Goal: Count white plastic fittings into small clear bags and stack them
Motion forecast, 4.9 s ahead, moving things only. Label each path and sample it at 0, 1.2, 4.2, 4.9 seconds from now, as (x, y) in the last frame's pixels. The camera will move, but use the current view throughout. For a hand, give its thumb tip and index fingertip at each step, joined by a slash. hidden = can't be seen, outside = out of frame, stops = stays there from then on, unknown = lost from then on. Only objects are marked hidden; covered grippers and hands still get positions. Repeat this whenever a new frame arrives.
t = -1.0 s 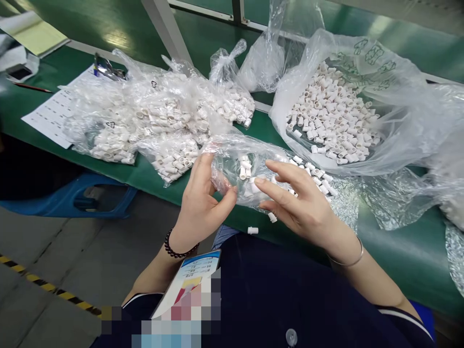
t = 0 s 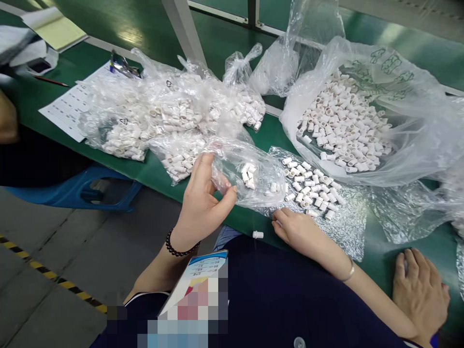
right hand: (275, 224)/(276, 224) (260, 229)/(261, 227) (264, 185)/(251, 176) (296, 174)/(293, 165)

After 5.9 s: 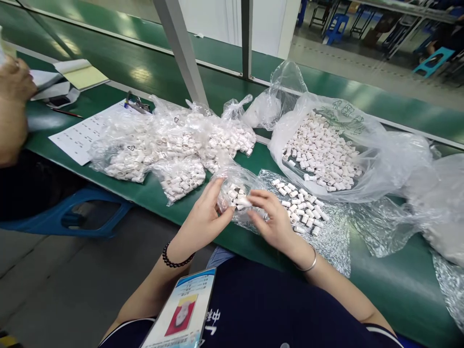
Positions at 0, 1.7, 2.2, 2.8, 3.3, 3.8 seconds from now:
white plastic fitting: hidden hidden hidden (302, 244) (283, 234) (243, 206)
right hand: (254, 210)/(252, 199) (272, 204)/(274, 199) (271, 190)/(267, 184) (298, 228)/(298, 228) (283, 238)/(280, 235) (242, 215)/(239, 204)

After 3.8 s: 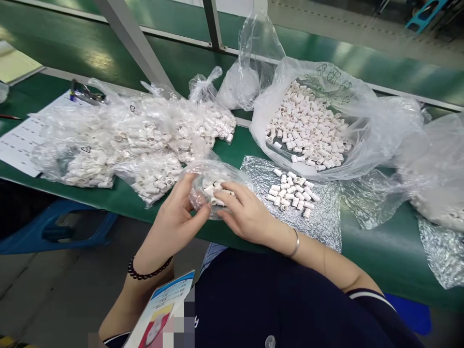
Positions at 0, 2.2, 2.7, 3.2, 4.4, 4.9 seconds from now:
small clear plastic bag: (218, 187) (220, 191) hidden hidden hidden (255, 206)
white plastic fitting: hidden (246, 237) (224, 208) hidden hidden hidden
right hand: (222, 211)/(218, 198) (243, 239)/(238, 237) (223, 218)/(217, 208) (256, 209)/(255, 208) (308, 207)/(312, 203) (302, 219)/(307, 212)

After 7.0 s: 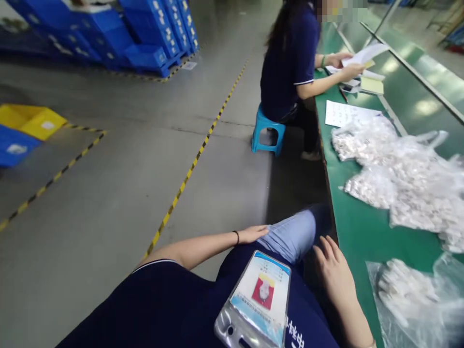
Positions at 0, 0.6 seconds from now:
right hand: (316, 253)/(311, 244) (304, 214)/(306, 212)

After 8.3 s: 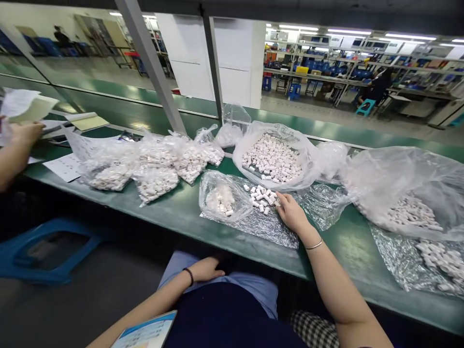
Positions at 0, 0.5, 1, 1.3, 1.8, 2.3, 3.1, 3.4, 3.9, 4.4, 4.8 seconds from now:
small clear plastic bag: (221, 198) (221, 198) (226, 201) (221, 198) (211, 185) (213, 174) (227, 170) (228, 159) (223, 142) (218, 125) (187, 160)
left hand: (230, 270)/(230, 261) (208, 205)/(204, 198) (210, 190)/(209, 192) (205, 188)/(202, 195) (195, 173)/(192, 181) (204, 169)/(205, 171) (212, 163)/(209, 169) (213, 152)/(213, 156) (206, 139)/(208, 141) (202, 125)/(205, 123) (162, 162)/(168, 165)
right hand: (277, 205)/(274, 194) (272, 208)/(268, 199) (254, 221)/(249, 212) (266, 209)/(264, 198) (259, 202)/(262, 190) (240, 202)/(239, 205) (240, 209)/(240, 213) (238, 210)/(238, 213) (233, 213)/(237, 215) (232, 213)/(238, 212) (230, 215)/(237, 207)

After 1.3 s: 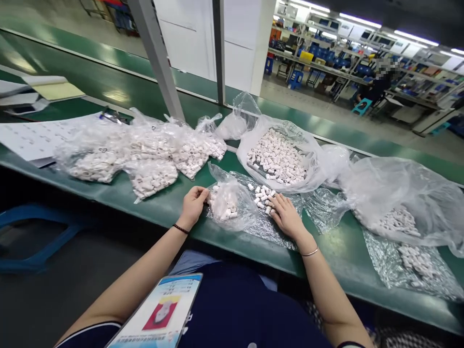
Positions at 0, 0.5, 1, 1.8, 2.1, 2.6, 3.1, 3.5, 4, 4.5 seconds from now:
small clear plastic bag: (228, 199) (220, 186) (226, 177) (240, 174) (245, 165) (244, 148) (242, 130) (191, 156) (199, 170) (198, 184)
left hand: (211, 187)/(206, 194) (201, 172)/(196, 179) (215, 170)/(214, 172) (223, 164)/(217, 169) (228, 154)/(225, 157) (224, 141)/(225, 142) (223, 126)/(225, 123) (161, 155)/(168, 159) (213, 191)/(214, 187) (175, 185)/(184, 176)
right hand: (271, 211)/(268, 199) (266, 205)/(269, 192) (249, 206)/(247, 208) (247, 212)/(246, 215) (245, 212)/(244, 215) (239, 215)/(243, 216) (239, 215)/(244, 214) (237, 217)/(244, 209) (244, 232)/(251, 218) (252, 223)/(253, 216)

